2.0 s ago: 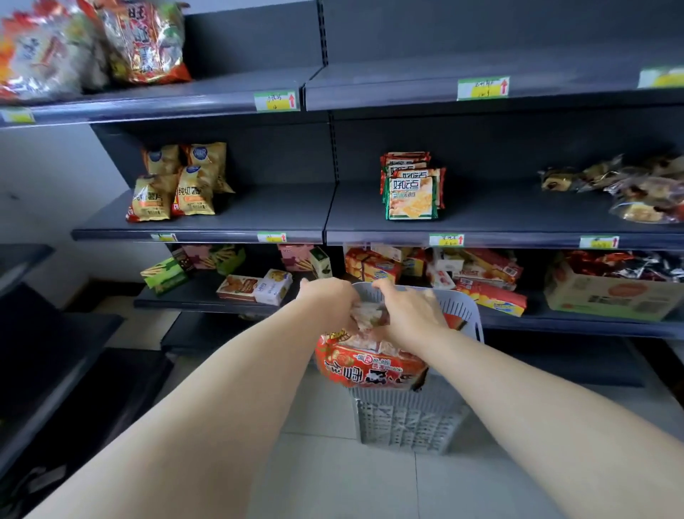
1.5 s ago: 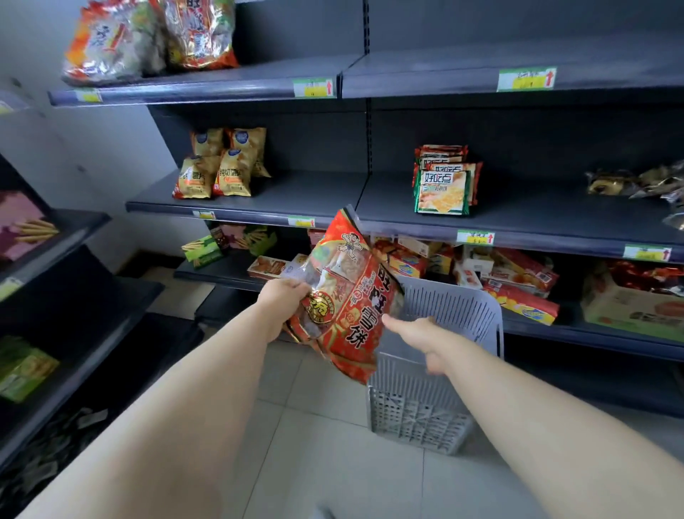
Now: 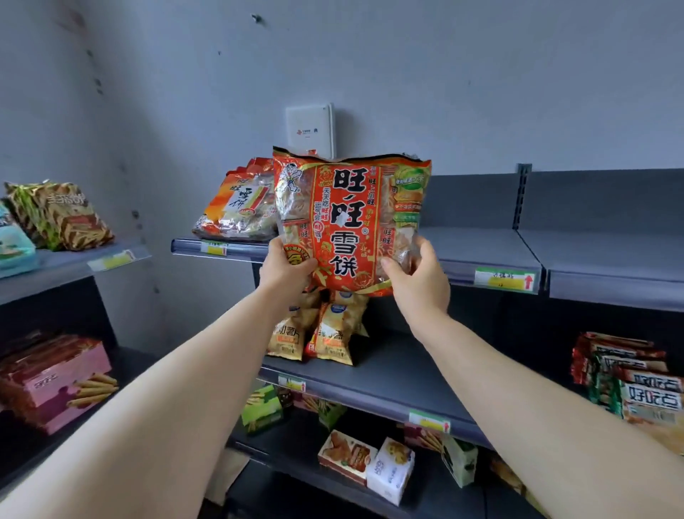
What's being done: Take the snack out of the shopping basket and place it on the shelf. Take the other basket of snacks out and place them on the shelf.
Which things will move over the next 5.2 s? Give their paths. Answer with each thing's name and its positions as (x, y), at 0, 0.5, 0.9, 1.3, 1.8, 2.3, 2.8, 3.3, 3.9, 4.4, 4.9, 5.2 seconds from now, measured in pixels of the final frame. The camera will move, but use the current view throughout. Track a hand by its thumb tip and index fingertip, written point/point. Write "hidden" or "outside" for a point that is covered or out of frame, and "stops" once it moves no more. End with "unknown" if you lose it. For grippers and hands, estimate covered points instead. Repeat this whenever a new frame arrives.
red rice cracker bag: (349, 223) (334, 185) (344, 216) (338, 217) (342, 211) (342, 211) hidden hidden hidden hidden hidden hidden
left hand: (314, 257)/(295, 243) (298, 206)/(280, 194) (295, 225)/(287, 206) (325, 219)/(337, 197) (429, 309)/(441, 277) (579, 505)/(568, 449) outside outside outside outside unknown
right hand: (384, 252)/(407, 236) (353, 210)/(371, 186) (342, 220)/(366, 200) (356, 230)/(368, 207) (471, 337)/(487, 297) outside outside outside outside outside unknown

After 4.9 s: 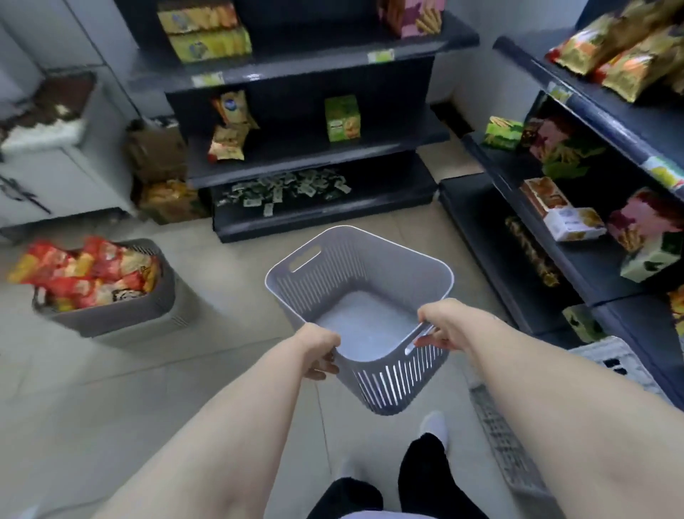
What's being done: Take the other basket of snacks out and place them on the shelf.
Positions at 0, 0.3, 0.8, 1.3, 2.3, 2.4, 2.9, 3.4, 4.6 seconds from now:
gray slotted plastic basket: (360, 316) (293, 323) (203, 347) (122, 360) (112, 349) stops
gray slotted basket of snacks: (104, 294) (104, 294) (104, 294) (104, 294) (104, 294) (104, 294) (111, 288) (98, 278) (135, 300)
red snack pouch with bee cartoon: (152, 276) (152, 276) (152, 276) (152, 276) (152, 276) (152, 276) (150, 276) (136, 261) (172, 281)
left hand: (336, 344)/(335, 347) (251, 361)/(260, 363) (182, 369)/(187, 371) (95, 384)/(97, 383) (55, 330)/(57, 338) (41, 320)/(34, 330) (68, 321)/(70, 316) (47, 309)/(46, 307) (85, 333)/(82, 332)
right hand: (425, 322)/(426, 323) (336, 308)/(343, 315) (257, 269)/(264, 278) (150, 282)/(163, 285) (139, 266)/(148, 268) (139, 260)/(151, 261) (147, 274)/(153, 272) (125, 257)/(137, 258) (157, 277)/(179, 272)

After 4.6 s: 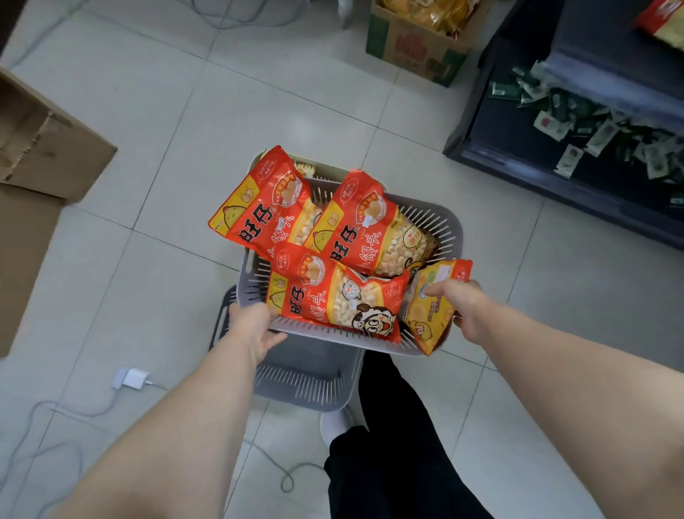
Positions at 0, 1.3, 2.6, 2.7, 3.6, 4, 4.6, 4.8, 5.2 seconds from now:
gray slotted basket of snacks: (351, 273) (353, 303) outside outside outside outside outside outside outside
red snack pouch with bee cartoon: (435, 304) (472, 352) outside outside outside outside outside outside outside
left hand: (275, 314)/(266, 297) (275, 290)/(262, 285) outside outside outside outside outside outside outside
right hand: (425, 294)/(449, 286) (468, 342)/(483, 316) outside outside outside outside outside outside outside

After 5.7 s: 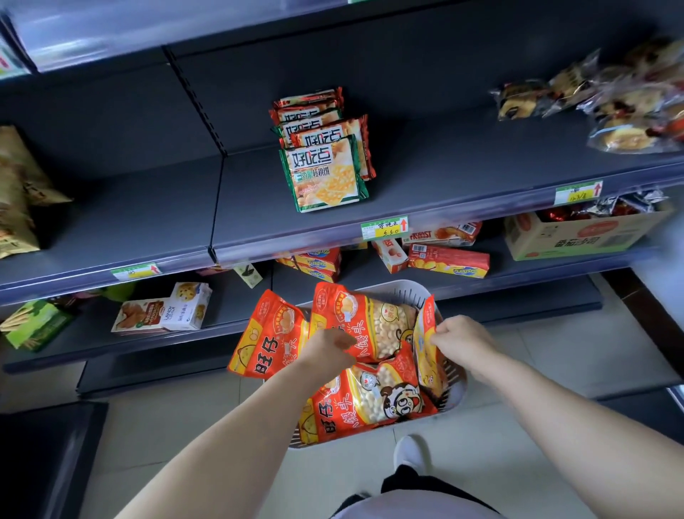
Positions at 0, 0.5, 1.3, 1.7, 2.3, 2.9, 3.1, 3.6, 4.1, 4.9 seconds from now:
red snack pouch with bee cartoon: (429, 348) (358, 292) (475, 247) outside outside outside outside outside outside hidden
left hand: (351, 359)/(354, 338) (377, 351)/(329, 302) (437, 239)/(443, 249) outside outside outside outside outside outside (388, 145)/(392, 121)
right hand: (436, 340)/(443, 347) (364, 285)/(364, 281) (505, 316)/(514, 278) outside outside outside outside outside outside (493, 133)/(469, 115)

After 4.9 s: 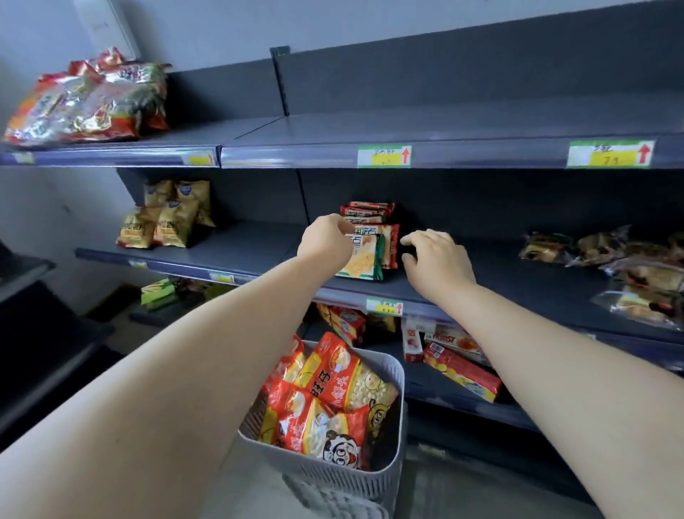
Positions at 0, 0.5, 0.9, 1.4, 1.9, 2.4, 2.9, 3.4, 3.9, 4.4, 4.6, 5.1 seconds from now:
red snack pouch with bee cartoon: (347, 380) (347, 380) (347, 380) (347, 380) (359, 377) (349, 352) (360, 352) (354, 370) (369, 367) (377, 377) (383, 369) (408, 367)
red snack pouch with cow cartoon: (315, 430) (315, 430) (315, 430) (315, 430) (315, 430) (315, 430) (315, 430) (311, 428) (304, 364) (311, 370) (317, 374) (345, 368)
left hand: (339, 238)/(353, 227) (284, 363)/(281, 368) (303, 372)/(295, 361) (308, 369)/(303, 355) (337, 342)/(336, 346) (327, 315)/(328, 316) (288, 315)/(287, 313) (285, 419)/(276, 420) (305, 342)/(305, 341) (311, 411)/(314, 410) (328, 408)/(328, 408) (350, 388)/(341, 396)
right hand: (407, 249)/(404, 237) (344, 344)/(343, 333) (359, 351)/(356, 344) (372, 353)/(368, 349) (375, 365)/(386, 345) (358, 378)/(365, 344) (351, 369)/(371, 354) (351, 387)/(370, 369) (358, 382)/(382, 370) (361, 386)/(389, 382) (370, 381)/(395, 378) (393, 376)/(417, 376)

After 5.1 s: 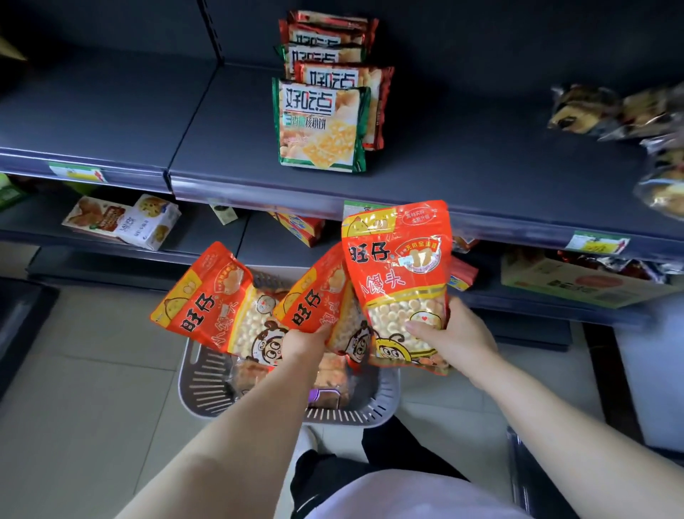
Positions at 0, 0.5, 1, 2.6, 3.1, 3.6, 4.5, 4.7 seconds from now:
red snack pouch with bee cartoon: (401, 286) (404, 293) (535, 318) hidden outside outside hidden hidden
red snack pouch with cow cartoon: (326, 305) (266, 270) (366, 273) hidden outside outside outside outside
left hand: (331, 323)/(320, 330) (263, 279)/(257, 282) (354, 269)/(345, 264) unknown
right hand: (402, 322)/(429, 314) (392, 328)/(419, 323) (508, 362)/(551, 356) unknown

